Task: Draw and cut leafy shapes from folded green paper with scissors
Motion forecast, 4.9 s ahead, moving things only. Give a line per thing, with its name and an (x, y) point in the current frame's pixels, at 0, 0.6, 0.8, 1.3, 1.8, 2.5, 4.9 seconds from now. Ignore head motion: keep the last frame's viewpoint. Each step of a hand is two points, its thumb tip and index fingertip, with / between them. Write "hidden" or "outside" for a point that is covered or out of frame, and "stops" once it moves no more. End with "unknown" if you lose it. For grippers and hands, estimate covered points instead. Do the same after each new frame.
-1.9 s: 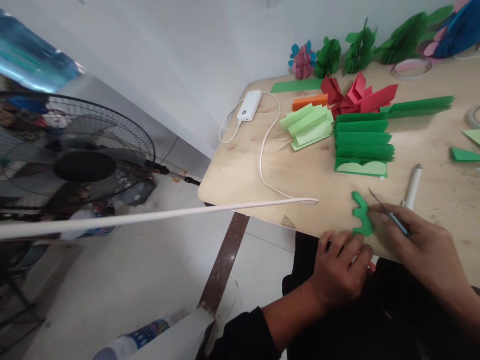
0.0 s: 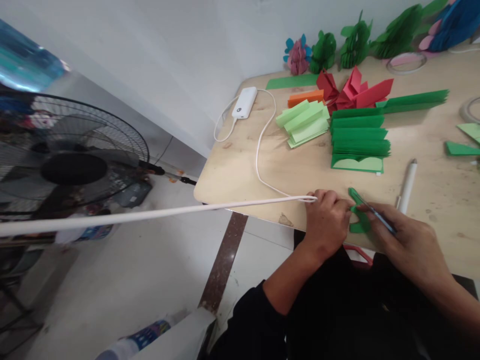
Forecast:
green scalloped paper cutout: (360, 212) (359, 212) (359, 211) (359, 211) (359, 211) (358, 212) (379, 221)
blue-handled thread snips: (377, 214) (381, 213) (380, 213) (379, 213) (379, 213) (395, 218) hidden
left hand: (351, 211)/(352, 207) (352, 211)/(353, 207) (352, 211)/(353, 207) (351, 212)/(352, 206) (352, 212)/(352, 206) (346, 203)/(350, 199) (372, 228)/(355, 218)
right hand: (367, 215)/(359, 210) (369, 214)/(363, 211) (372, 217)/(365, 213) (371, 217)/(364, 212) (371, 217)/(364, 212) (383, 220)/(372, 216) unknown

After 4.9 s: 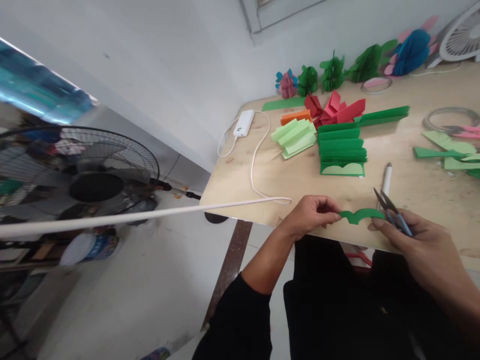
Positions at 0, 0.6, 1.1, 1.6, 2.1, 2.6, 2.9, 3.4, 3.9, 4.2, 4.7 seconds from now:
green scalloped paper cutout: (358, 215) (364, 216) (371, 218) (372, 218) (367, 215) (365, 214) (362, 202) (356, 191) stops
blue-handled thread snips: hidden (396, 213) (396, 208) (397, 209) (399, 209) (399, 208) (407, 209) (378, 225) (377, 223) stops
left hand: (351, 221)/(340, 215) (374, 215)/(360, 221) (378, 217)/(363, 222) (379, 218)/(363, 222) (378, 214)/(361, 220) (373, 215)/(358, 220) (362, 204)/(353, 211) (355, 195)/(350, 203) (361, 192)/(351, 202) stops

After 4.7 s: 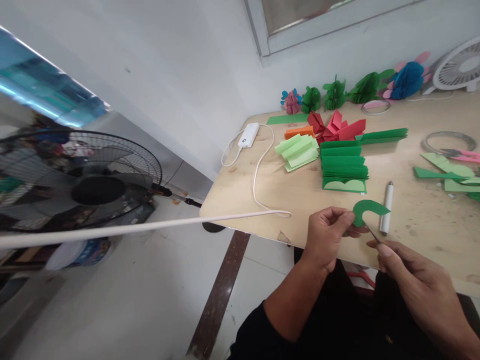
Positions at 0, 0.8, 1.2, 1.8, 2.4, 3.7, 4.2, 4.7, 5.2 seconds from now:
left hand: (365, 209)/(354, 219) (365, 209)/(355, 219) (364, 206)/(357, 218) (365, 204)/(357, 217) (371, 206)/(362, 218) (374, 208)/(363, 218) stops
right hand: (377, 248)/(371, 248) (378, 248)/(369, 246) (384, 244)/(374, 246) (384, 251)/(398, 279) (380, 242)/(397, 275) (383, 243)/(395, 273) (385, 244)/(381, 263) (381, 245)/(373, 261) (385, 246)/(385, 271)

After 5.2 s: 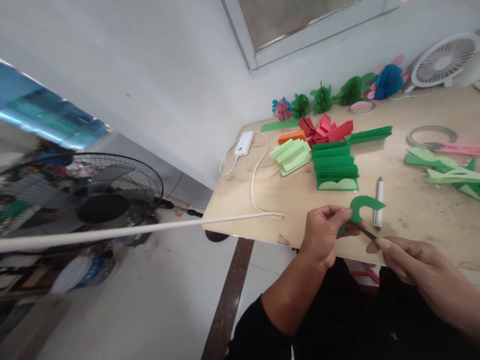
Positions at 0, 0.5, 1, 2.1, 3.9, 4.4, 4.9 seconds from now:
green scalloped paper cutout: (356, 206) (360, 205) (357, 204) (358, 204) (364, 214) (356, 207) (359, 209)
blue-handled thread snips: (374, 238) (375, 237) (375, 238) (373, 236) (378, 243) (378, 241) (383, 231)
left hand: (362, 204)/(352, 217) (365, 205)/(355, 217) (360, 202)/(352, 215) (362, 204)/(354, 216) (374, 214)/(360, 223) (361, 206)/(352, 217) (362, 207)/(354, 217)
right hand: (376, 239)/(380, 264) (377, 235)/(396, 267) (373, 233)/(381, 259) (374, 233)/(390, 263) (376, 242)/(371, 257) (380, 245)/(379, 264) unknown

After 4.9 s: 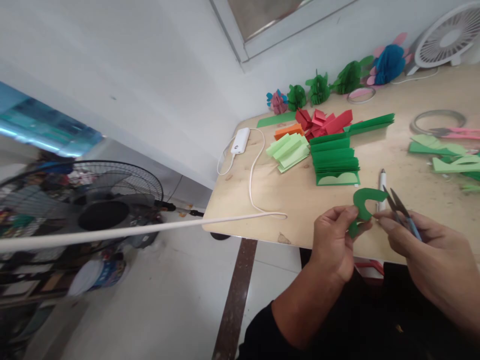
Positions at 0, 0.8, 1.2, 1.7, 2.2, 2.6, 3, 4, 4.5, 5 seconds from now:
green scalloped paper cutout: (361, 207) (364, 212) (355, 205) (353, 203) (353, 203) (352, 203) (351, 204) (350, 202) (349, 203) (358, 208)
blue-handled thread snips: (387, 228) (395, 209) (385, 226) (381, 231) (381, 231) (381, 229) (382, 229) (382, 229) (392, 225) (395, 210)
left hand: (364, 205)/(356, 215) (367, 217)/(358, 225) (359, 212)/(351, 219) (357, 210)/(351, 219) (358, 211)/(351, 220) (358, 211)/(351, 220) (357, 212)/(351, 221) (355, 211)/(349, 222) (355, 212)/(348, 221) (362, 214)/(356, 223)

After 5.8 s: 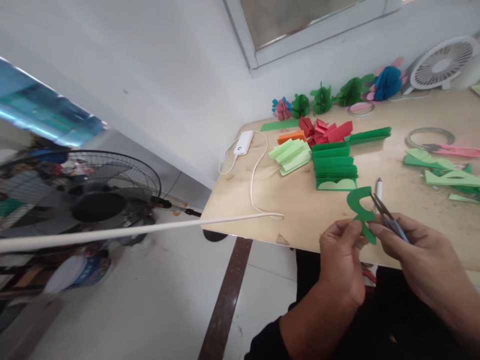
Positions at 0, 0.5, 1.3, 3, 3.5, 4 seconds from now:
green scalloped paper cutout: (361, 212) (358, 212) (367, 214) (367, 223) stops
blue-handled thread snips: (391, 219) (390, 218) (388, 217) hidden (406, 209) (412, 214)
left hand: (365, 217)/(359, 227) (362, 218)/(355, 226) (369, 218)/(366, 228) (367, 232)/(363, 239) (373, 234)/(359, 236) (354, 230)/(347, 230)

